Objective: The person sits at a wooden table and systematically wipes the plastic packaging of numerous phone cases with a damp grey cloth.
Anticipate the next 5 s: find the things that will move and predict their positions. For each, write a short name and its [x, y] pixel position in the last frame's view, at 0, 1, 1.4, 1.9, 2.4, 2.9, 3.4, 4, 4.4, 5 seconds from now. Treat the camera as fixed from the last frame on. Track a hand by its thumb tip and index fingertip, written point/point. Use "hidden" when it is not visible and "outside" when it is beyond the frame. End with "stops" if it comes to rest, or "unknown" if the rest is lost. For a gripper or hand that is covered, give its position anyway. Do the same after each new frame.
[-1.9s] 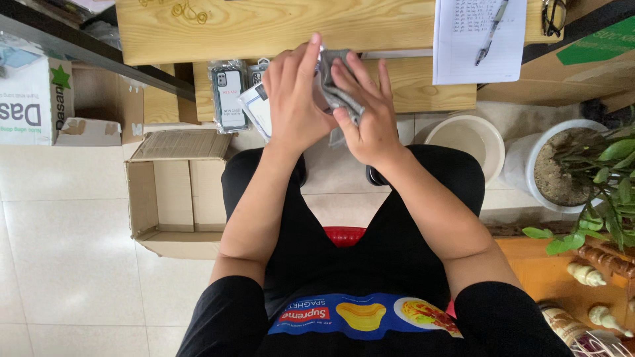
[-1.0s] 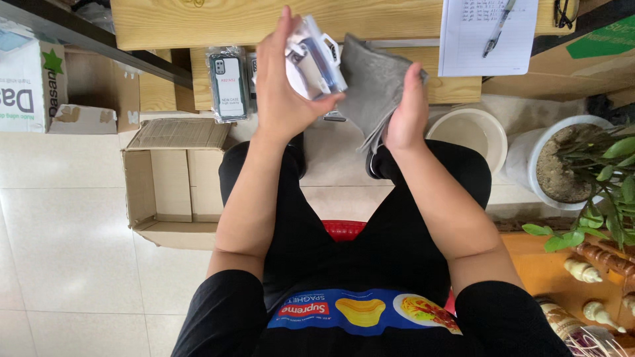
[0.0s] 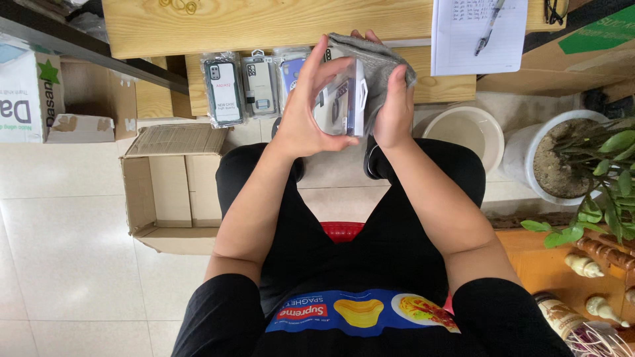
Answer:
grey cloth: [375, 71] [349, 107] [332, 66] [285, 121] [340, 106] [353, 63] [337, 92] [341, 109] [331, 110] [337, 123]
packaged phone case with blue trim: [339, 99] [293, 61] [327, 117] [274, 76] [260, 71] [341, 90] [265, 59] [284, 66] [272, 56] [302, 65]
left hand: [358, 150]/[322, 44] [316, 84]/[259, 21] [314, 80]/[317, 36] [206, 50]/[234, 14] [196, 48]/[211, 6] [362, 130]/[321, 41] [211, 73]/[178, 11] [266, 97]/[190, 22] [268, 86]/[177, 23] [256, 55]/[259, 37]
right hand: [402, 72]/[369, 39] [366, 95]/[332, 81] [351, 118]/[321, 67] [287, 171]/[264, 145] [376, 101]/[345, 94] [370, 83]/[334, 63] [353, 76]/[346, 74] [362, 78]/[331, 73] [352, 84]/[337, 83] [336, 88]/[338, 93]

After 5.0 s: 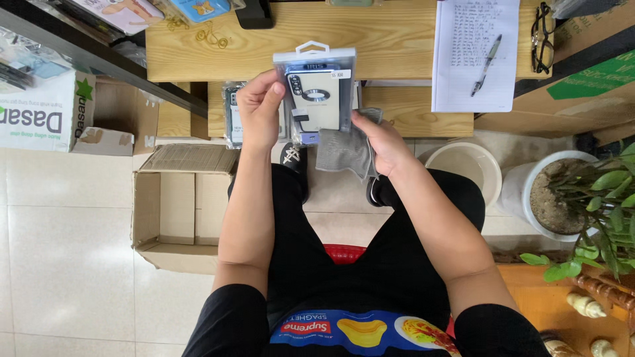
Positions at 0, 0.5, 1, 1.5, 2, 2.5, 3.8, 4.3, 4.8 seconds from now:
grey cloth: [347, 149] [355, 108] [311, 136] [376, 82] [418, 76] [421, 75] [429, 92] [433, 96] [436, 100]
packaged phone case with blue trim: [317, 97] [295, 87] [308, 95] [364, 147] [338, 75] [348, 47] [337, 45] stops
packaged phone case with green trim: [347, 108] [347, 108] [347, 108] [347, 108] [347, 108] [347, 108] [347, 108] [347, 108] [375, 140]
left hand: [282, 86]/[286, 71] [262, 75]/[285, 65] [279, 80]/[326, 66] [355, 125]/[374, 106] [311, 64]/[323, 65] [343, 79]/[327, 33] [349, 144]/[351, 155] [342, 137]/[345, 143] [381, 187]/[366, 170]
right hand: [348, 117]/[349, 122] [364, 127]/[347, 105] [304, 185]/[290, 151] [376, 100]/[378, 66] [464, 67]/[439, 55] [467, 66]/[448, 57] [480, 76]/[465, 64] unknown

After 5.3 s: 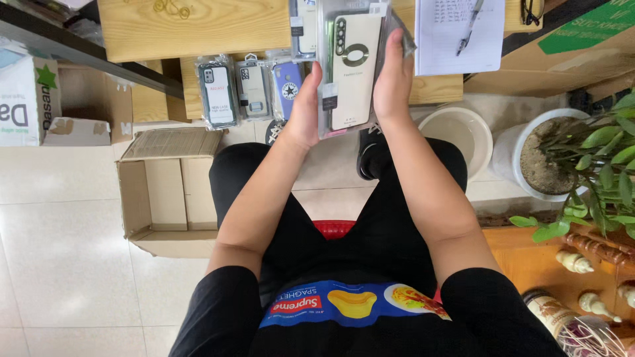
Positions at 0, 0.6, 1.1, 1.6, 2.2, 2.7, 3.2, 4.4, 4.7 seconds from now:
grey cloth: [401, 38] [339, 34] [287, 104] [350, 73] [315, 85] [292, 125] [325, 58] [290, 122] [354, 78]
packaged phone case with green trim: [351, 67] [329, 105] [267, 45] [311, 84] [314, 85] [253, 56] [319, 100] [240, 55] [265, 59]
left hand: [320, 72]/[355, 65] [314, 87]/[347, 70] [226, 52]/[282, 23] [295, 79]/[319, 43] [269, 73]/[317, 56] [206, 49]/[252, 16] [310, 84]/[336, 86] [187, 46]/[225, 10] [222, 43]/[254, 31]
right hand: [402, 38]/[393, 30] [324, 101]/[318, 39] [284, 160]/[261, 128] [362, 100]/[346, 51] [293, 143]/[272, 104] [296, 164]/[272, 139] [316, 115]/[299, 63] [301, 148]/[275, 128] [394, 72]/[358, 59]

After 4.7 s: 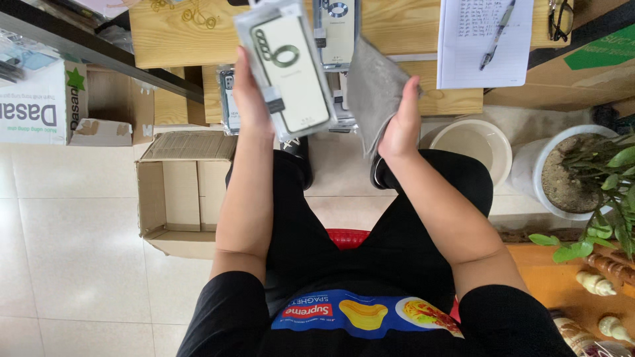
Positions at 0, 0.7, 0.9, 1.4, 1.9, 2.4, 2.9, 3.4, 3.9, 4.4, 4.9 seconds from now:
grey cloth: [375, 91] [338, 133] [352, 132] [394, 75] [341, 122] [352, 116] [367, 68] [363, 73] [308, 138] [373, 97] [326, 112]
packaged phone case with green trim: [288, 71] [286, 69] [275, 61] [349, 99] [262, 57] [265, 58] [349, 114] [347, 122] [284, 73] [316, 87] [317, 90]
left hand: [247, 56]/[278, 44] [251, 55]/[269, 49] [235, 54]/[251, 44] [309, 77]/[327, 54] [214, 57]/[238, 38] [217, 63]/[272, 22] [330, 92]/[361, 78] [325, 94]/[363, 74] [239, 62]/[297, 37] [314, 73]/[309, 39] [310, 74]/[311, 48]
right hand: [417, 88]/[379, 72] [358, 150]/[326, 120] [385, 131]/[367, 121] [409, 85]/[389, 44] [357, 122]/[331, 98] [385, 100]/[372, 90] [365, 118]/[353, 60] [338, 124]/[340, 69] [298, 188]/[274, 159] [400, 103]/[368, 68] [326, 147]/[311, 112]

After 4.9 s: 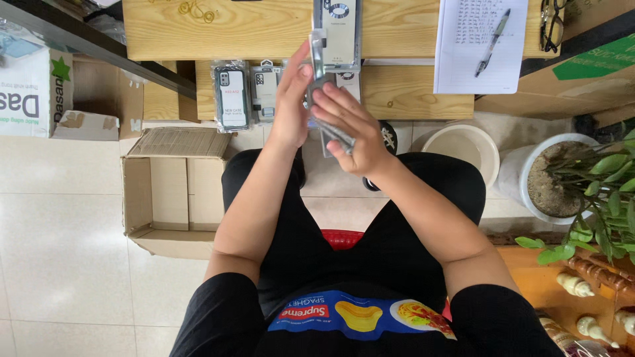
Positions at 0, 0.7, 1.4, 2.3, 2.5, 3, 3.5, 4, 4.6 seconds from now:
grey cloth: [329, 114] [367, 119] [334, 110] [337, 149] [377, 111] [381, 100] [352, 136] [358, 116] [371, 103]
packaged phone case with green trim: [319, 91] [302, 85] [322, 91] [266, 73] [281, 78] [332, 95] [276, 68] [277, 58] [298, 79]
left hand: [314, 76]/[314, 50] [315, 71]/[281, 41] [309, 79]/[316, 56] [223, 49]/[256, 47] [234, 53]/[283, 39] [283, 68]/[317, 66] [229, 53]/[259, 38] [230, 66]/[283, 22] [288, 105]/[303, 49]
right hand: [329, 148]/[314, 113] [402, 108]/[374, 100] [331, 147]/[317, 111] [354, 145]/[345, 153] [419, 89]/[386, 85] [397, 94]/[364, 66] [371, 130]/[334, 113] [392, 106]/[373, 89] [392, 102]/[369, 77]

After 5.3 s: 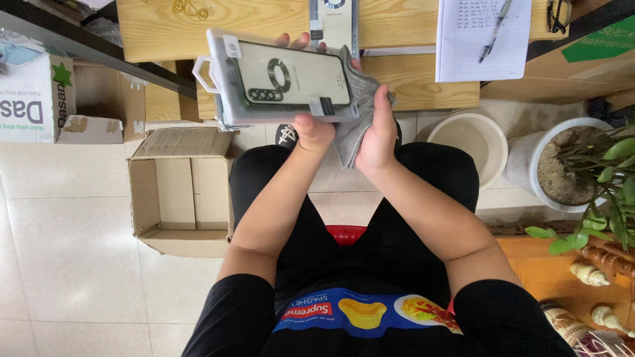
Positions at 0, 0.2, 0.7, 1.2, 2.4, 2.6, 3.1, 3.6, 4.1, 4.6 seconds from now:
grey cloth: [361, 111] [369, 82] [339, 126] [364, 107] [367, 59] [358, 61] [316, 109] [350, 112] [356, 75] [318, 109]
packaged phone case with green trim: [284, 79] [297, 82] [244, 72] [293, 75] [339, 101] [346, 116] [309, 80] [286, 68] [346, 121] [316, 81]
left hand: [301, 121]/[285, 45] [305, 129]/[301, 51] [279, 100]/[226, 45] [306, 111]/[295, 46] [311, 76]/[348, 66] [320, 80]/[357, 66] [257, 57]/[306, 30] [242, 46]/[292, 33] [336, 82]/[355, 54] [270, 56]/[318, 38]
right hand: [387, 91]/[354, 65] [395, 72]/[360, 52] [374, 102]/[335, 86] [388, 81]/[350, 62] [360, 113]/[353, 56] [339, 119]/[340, 55] [300, 158]/[281, 122] [377, 103]/[347, 84] [342, 121]/[331, 71] [305, 155]/[286, 120]

